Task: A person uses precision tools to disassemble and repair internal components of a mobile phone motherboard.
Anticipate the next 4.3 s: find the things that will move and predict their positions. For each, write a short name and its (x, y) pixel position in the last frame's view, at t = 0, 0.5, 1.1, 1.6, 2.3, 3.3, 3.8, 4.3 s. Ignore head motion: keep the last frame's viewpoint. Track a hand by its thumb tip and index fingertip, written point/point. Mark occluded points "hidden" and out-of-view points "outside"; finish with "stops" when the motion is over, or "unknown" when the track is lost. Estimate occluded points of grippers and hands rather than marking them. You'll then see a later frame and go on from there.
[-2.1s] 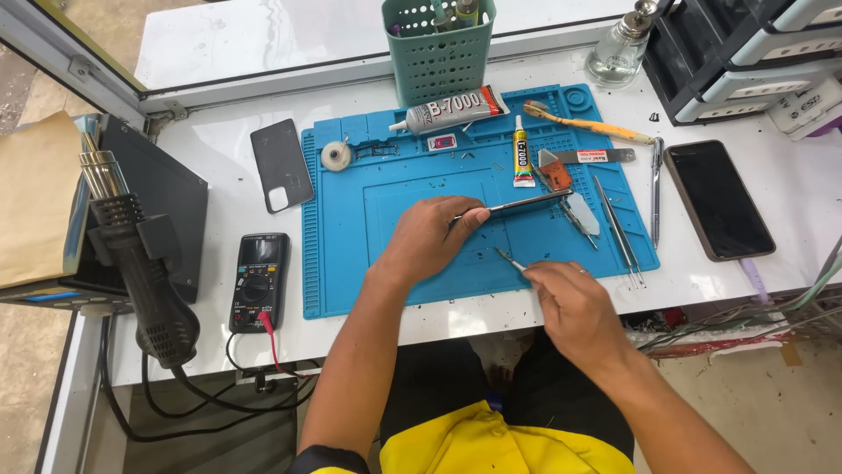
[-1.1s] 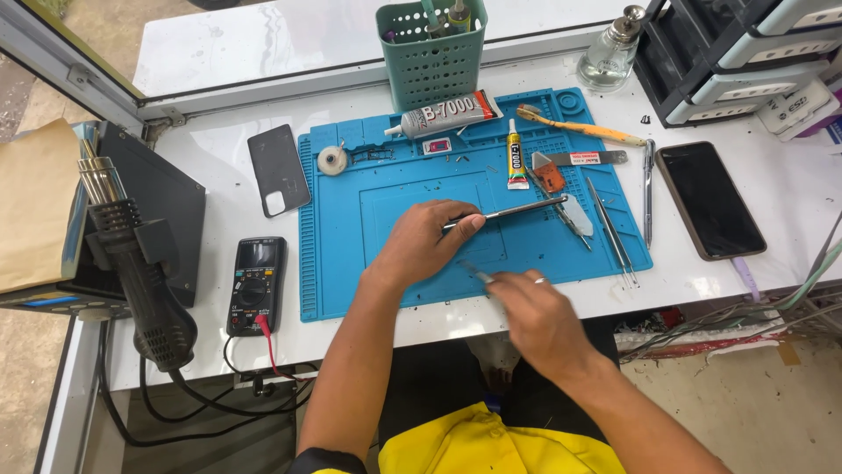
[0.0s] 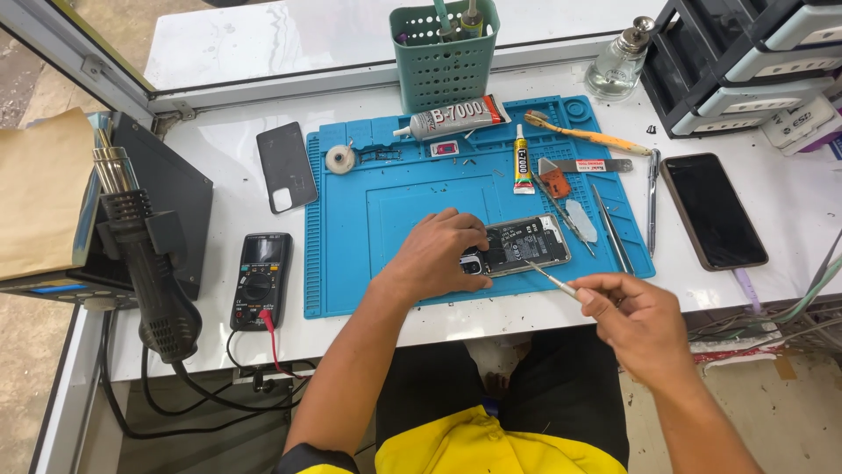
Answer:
opened smartphone with exposed internals: (516, 246) (513, 246) (504, 248) (502, 249) (499, 249) (475, 261) stops
silver precision screwdriver with red cap: (568, 288) (595, 270) (540, 266) (528, 260) (520, 255) hidden hidden hidden
left hand: (491, 285)/(486, 248) (492, 282)/(487, 245) (469, 228)/(459, 228) (465, 231)/(458, 225) (464, 231)/(458, 224) (483, 277)/(471, 271) stops
right hand: (580, 294)/(572, 284) (598, 279)/(591, 271) (541, 273)/(532, 275) (526, 261)/(524, 273) (517, 258)/(514, 271) (492, 258)/(497, 261) (493, 264)/(487, 265) (496, 246)/(498, 257)

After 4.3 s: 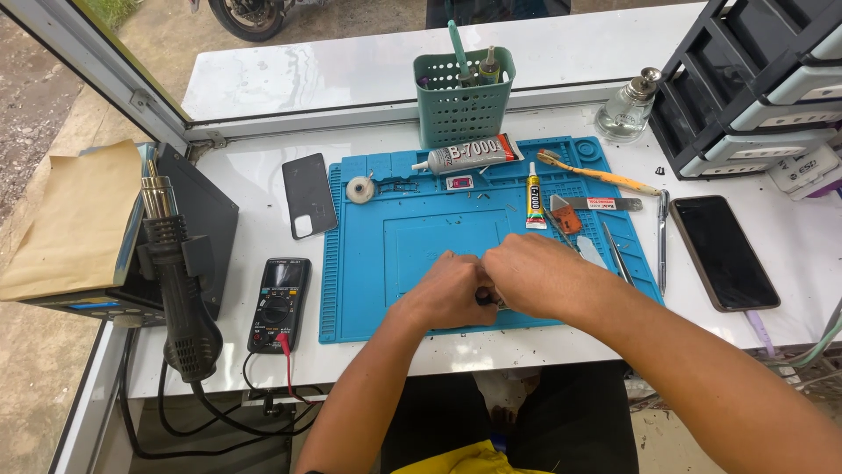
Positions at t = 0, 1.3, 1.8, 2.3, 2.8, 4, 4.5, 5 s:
opened smartphone with exposed internals: (489, 295) (505, 286) (515, 281) (512, 282) (510, 281) (517, 281) stops
silver precision screwdriver with red cap: hidden (510, 293) (537, 284) (538, 291) (536, 291) (539, 305) (518, 324) (516, 326)
left hand: (498, 311)/(484, 305) (492, 304)/(491, 308) (495, 301)/(492, 302) (491, 291)/(490, 292) (490, 294)/(491, 294) (482, 271)/(482, 275) (483, 267)/(485, 271) (484, 267)/(487, 269)
right hand: (508, 282)/(510, 292) (524, 295)/(509, 282) (538, 293)/(533, 287) (534, 298)/(531, 303) (533, 297)/(530, 301) (546, 309)/(530, 300) (537, 367)/(517, 318) (537, 369)/(515, 321)

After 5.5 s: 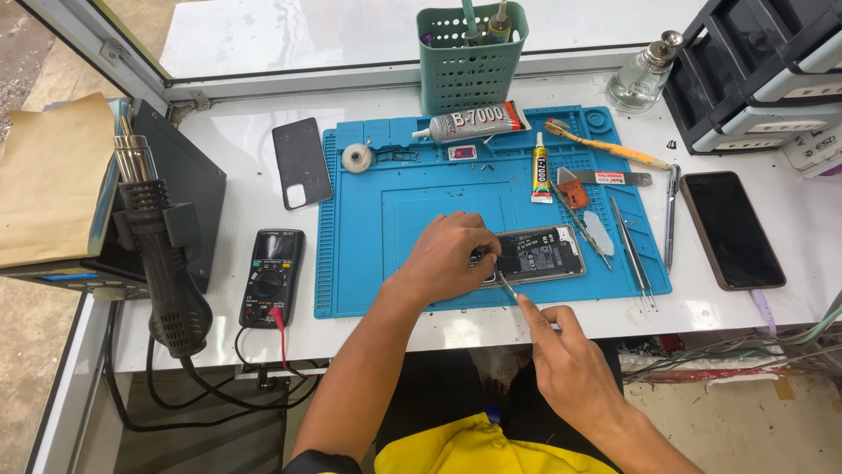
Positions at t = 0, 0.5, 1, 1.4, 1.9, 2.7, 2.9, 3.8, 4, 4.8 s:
opened smartphone with exposed internals: (526, 257) (527, 257) (525, 258) (525, 258) (525, 257) (521, 256) (515, 258) (498, 266) stops
silver precision screwdriver with red cap: (521, 300) (548, 300) (546, 300) (545, 298) (545, 297) (521, 284) (516, 281) hidden hidden hidden
left hand: (493, 256)/(497, 255) (492, 255)/(494, 250) (490, 254)/(493, 252) (489, 254)/(492, 251) (489, 253)/(492, 251) (489, 249)/(487, 253) (490, 247)/(486, 251) (482, 240)/(480, 245) stops
right hand: (538, 342)/(523, 295) (551, 312)/(547, 292) (551, 309)/(543, 291) (550, 306)/(542, 291) (550, 308)/(542, 290) (546, 287)/(536, 298) (538, 277)/(530, 286) (509, 256)/(509, 239) stops

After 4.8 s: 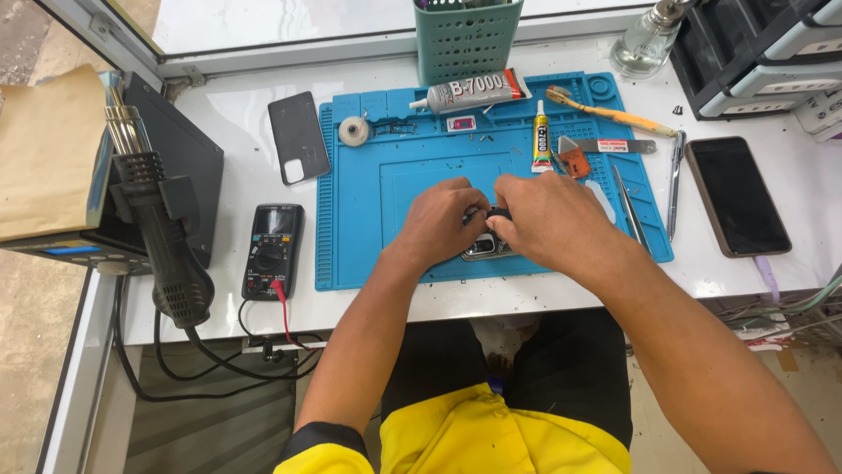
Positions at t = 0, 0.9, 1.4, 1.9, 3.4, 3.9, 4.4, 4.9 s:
opened smartphone with exposed internals: (492, 234) (500, 242) (494, 244) (497, 235) (508, 227) (481, 229) stops
silver precision screwdriver with red cap: hidden (504, 244) (512, 232) (521, 230) (532, 230) (515, 235) (511, 231) (500, 233)
left hand: (480, 212)/(480, 215) (487, 251)/(495, 248) (489, 260)/(494, 254) (492, 255)/(495, 251) (492, 255)/(497, 249) (465, 186)/(470, 189) (461, 178)/(463, 181) (442, 161)/(447, 165)
right hand: (502, 223)/(502, 206) (506, 222)/(504, 216) (508, 232)/(492, 214) (512, 233)/(503, 218) (533, 232)/(520, 219) (502, 242)/(494, 234) (498, 239)/(493, 231) (482, 236)/(488, 214)

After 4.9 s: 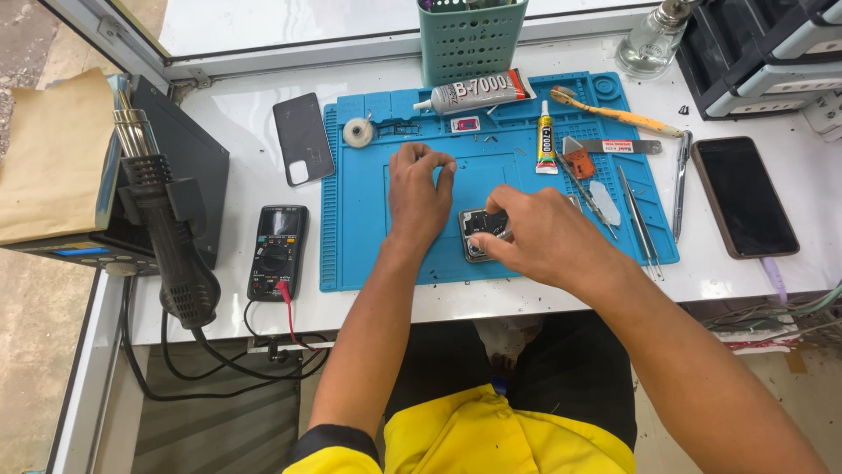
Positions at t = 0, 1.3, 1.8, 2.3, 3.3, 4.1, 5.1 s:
left hand: (446, 164)/(450, 167) (455, 179)/(466, 177) (460, 186)/(470, 183) (462, 188)/(472, 187) (483, 218)/(485, 214) (482, 214)/(466, 220) (464, 252)/(482, 240)
right hand: (486, 239)/(492, 217) (482, 240)/(475, 204) (476, 251)/(479, 217) (478, 234)/(487, 227) (485, 234)/(482, 228) (484, 234)/(478, 227) (499, 246)/(486, 231)

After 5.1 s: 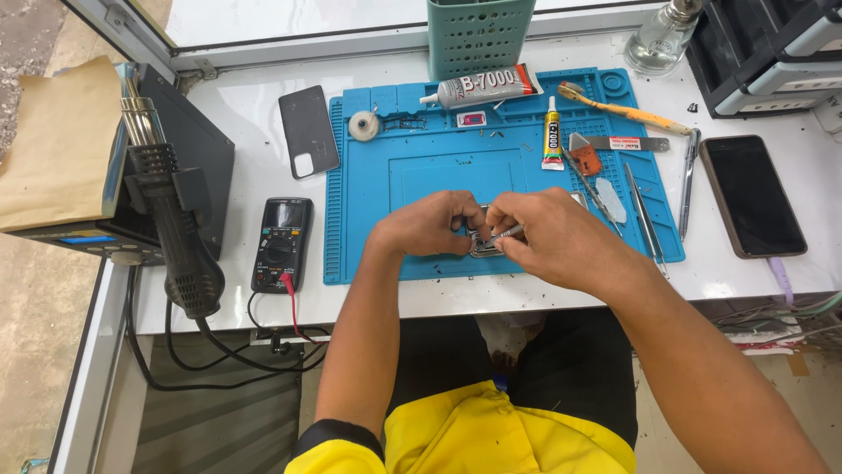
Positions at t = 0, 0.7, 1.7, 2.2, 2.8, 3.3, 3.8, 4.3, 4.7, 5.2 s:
opened smartphone with exposed internals: (488, 234) (518, 220) (530, 225) stops
silver precision screwdriver with red cap: (510, 233) (527, 240) (523, 270) (524, 268) (534, 249) (535, 244) (538, 245) (549, 245) (541, 251) (536, 227)
left hand: (468, 247)/(487, 235) (464, 230)/(485, 225) (464, 225)/(485, 228) (467, 226)/(485, 230) (481, 238)/(489, 233) (488, 233)/(494, 225) (485, 218)/(496, 218) (450, 159)/(454, 155) (449, 156)/(453, 151) (458, 156)/(464, 145)
right hand: (504, 240)/(491, 225) (513, 248)/(503, 245) (525, 280)/(518, 275) (528, 277)/(520, 270) (548, 256)/(538, 248) (548, 252)/(545, 244) (548, 251)/(546, 243) (556, 258)/(552, 246) (554, 253)/(566, 226) (541, 227)/(573, 194)

